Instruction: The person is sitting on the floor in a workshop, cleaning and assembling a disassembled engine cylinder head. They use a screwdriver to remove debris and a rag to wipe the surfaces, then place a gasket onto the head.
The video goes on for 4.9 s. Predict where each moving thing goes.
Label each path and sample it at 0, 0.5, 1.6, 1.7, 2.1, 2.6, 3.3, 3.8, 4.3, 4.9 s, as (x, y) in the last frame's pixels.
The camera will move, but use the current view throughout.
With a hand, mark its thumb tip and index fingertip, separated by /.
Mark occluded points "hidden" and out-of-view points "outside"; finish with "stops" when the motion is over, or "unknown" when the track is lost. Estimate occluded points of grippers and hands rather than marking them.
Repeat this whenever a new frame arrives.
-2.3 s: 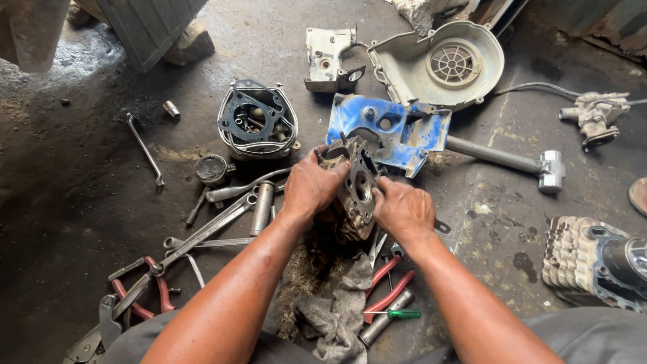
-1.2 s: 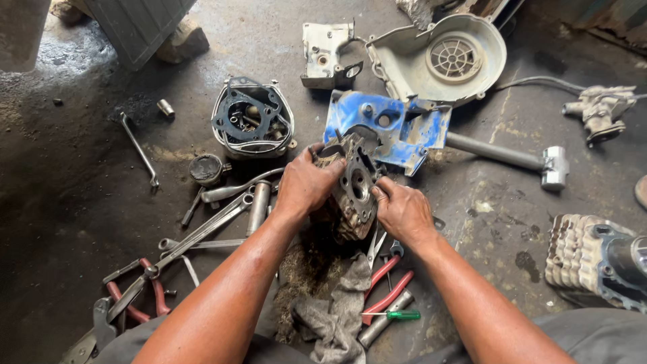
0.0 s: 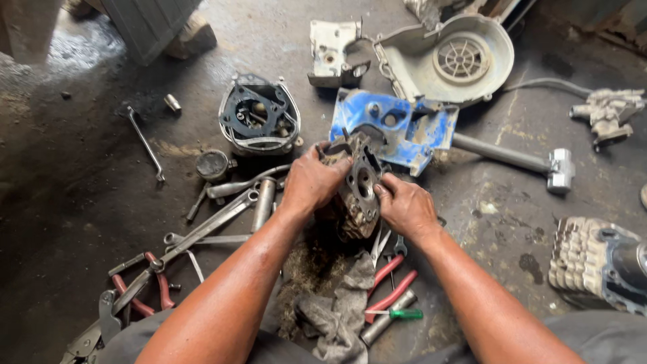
flat steel scraper blade: (440, 220) hidden hidden hidden (448, 201) (444, 191) (450, 200) (448, 210) (447, 220) (375, 197)
right hand: (375, 189)/(380, 186) (523, 164)/(524, 136) (549, 201)/(549, 169) (518, 202)/(513, 170) (382, 187)/(383, 185) (381, 194)/(379, 195) (385, 201)/(380, 194) (380, 191)/(380, 189) (371, 199)/(378, 193) (372, 195)/(378, 189)

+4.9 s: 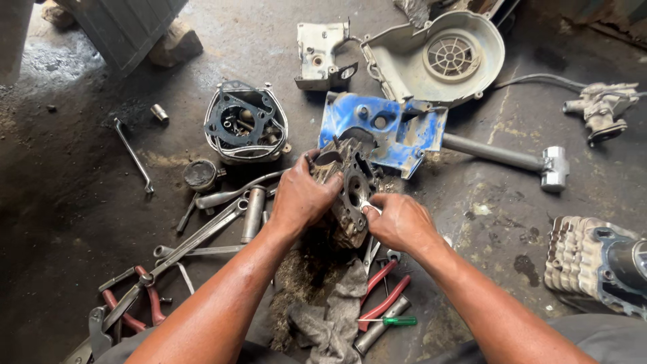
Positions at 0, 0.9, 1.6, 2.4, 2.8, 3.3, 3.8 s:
finned metal cylinder head: (348, 192) (351, 194) (347, 193) (338, 188) (339, 184) stops
flat steel scraper blade: (370, 207) (389, 201) (392, 170) (428, 234) (423, 235) (351, 196) (348, 197)
left hand: (339, 176)/(314, 152) (338, 183)/(324, 153) (347, 185)/(308, 153) (333, 177)/(284, 151) (334, 175)/(293, 160) stops
right hand: (366, 206)/(372, 199) (370, 203)/(388, 198) (394, 173)/(398, 166) (361, 204)/(369, 205) (357, 205)/(363, 205) (356, 208)/(358, 204) (350, 201)/(356, 206)

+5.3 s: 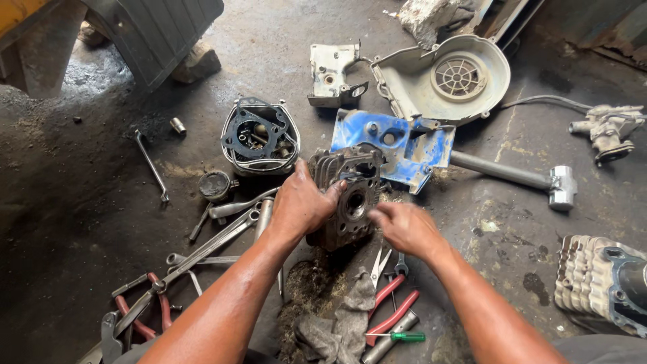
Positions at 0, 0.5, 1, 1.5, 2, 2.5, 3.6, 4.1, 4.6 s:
flat steel scraper blade: hidden (365, 211) (361, 215) (356, 218) (378, 219) (381, 211) (378, 232) hidden hidden
left hand: (342, 184)/(296, 162) (345, 183)/(309, 171) (347, 180)/(301, 160) (345, 181)/(308, 169) (344, 183)/(299, 169) (348, 207)/(305, 198) (351, 213)/(294, 193) stops
right hand: (370, 212)/(371, 213) (368, 220)/(368, 221) (363, 225)/(368, 228) (358, 223)/(364, 228) (379, 218)/(387, 197) (381, 215)/(387, 208) (370, 230)/(373, 232) stops

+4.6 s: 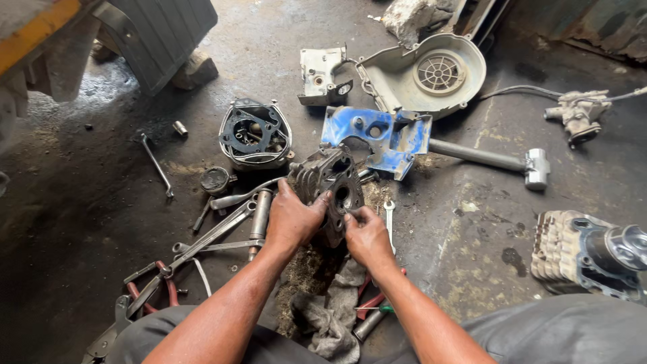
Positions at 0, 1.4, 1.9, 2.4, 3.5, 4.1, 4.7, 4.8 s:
flat steel scraper blade: hidden (363, 185) (328, 188) hidden hidden (364, 209) (373, 217) (396, 213)
left hand: (328, 194)/(281, 180) (325, 185)/(276, 172) (320, 178)/(281, 172) stops
right hand: (349, 213)/(351, 216) (367, 194)/(370, 186) (351, 188)/(351, 178) (360, 220)/(359, 207) (344, 201)/(350, 197) (339, 207)/(344, 201) (338, 212)/(344, 201) (363, 221)/(357, 208)

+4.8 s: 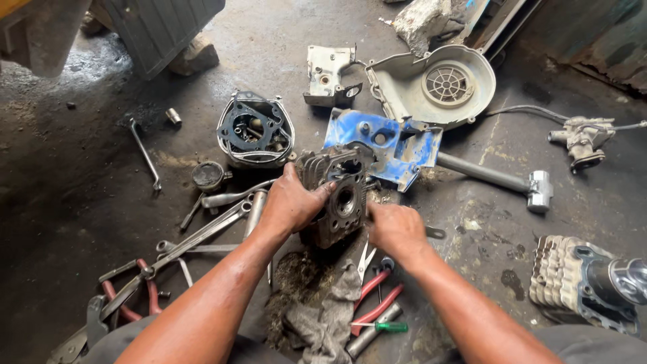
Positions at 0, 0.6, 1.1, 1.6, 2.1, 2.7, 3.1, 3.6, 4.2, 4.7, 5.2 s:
flat steel scraper blade: (431, 232) (355, 240) stops
green-handled screwdriver: (384, 326) (371, 252) (359, 187) (358, 191) (355, 213) hidden hidden hidden hidden hidden hidden
left hand: (332, 185)/(293, 168) (333, 181)/(294, 162) (332, 179)/(291, 161) (333, 178)/(296, 164) (331, 179)/(293, 163) (335, 178)/(288, 155) (332, 179)/(294, 163) (333, 179)/(292, 162) (333, 180)/(292, 163) (332, 180)/(285, 157) (333, 180)/(285, 158)
right hand: (372, 228)/(366, 214) (382, 296)/(372, 286) (365, 200)/(361, 187) (363, 203)/(358, 193) (364, 217)/(356, 211) (371, 207)/(364, 199) (366, 215)/(361, 204) (369, 215)/(363, 204) (366, 215)/(361, 209) (353, 219)/(349, 214) (341, 214)/(335, 207)

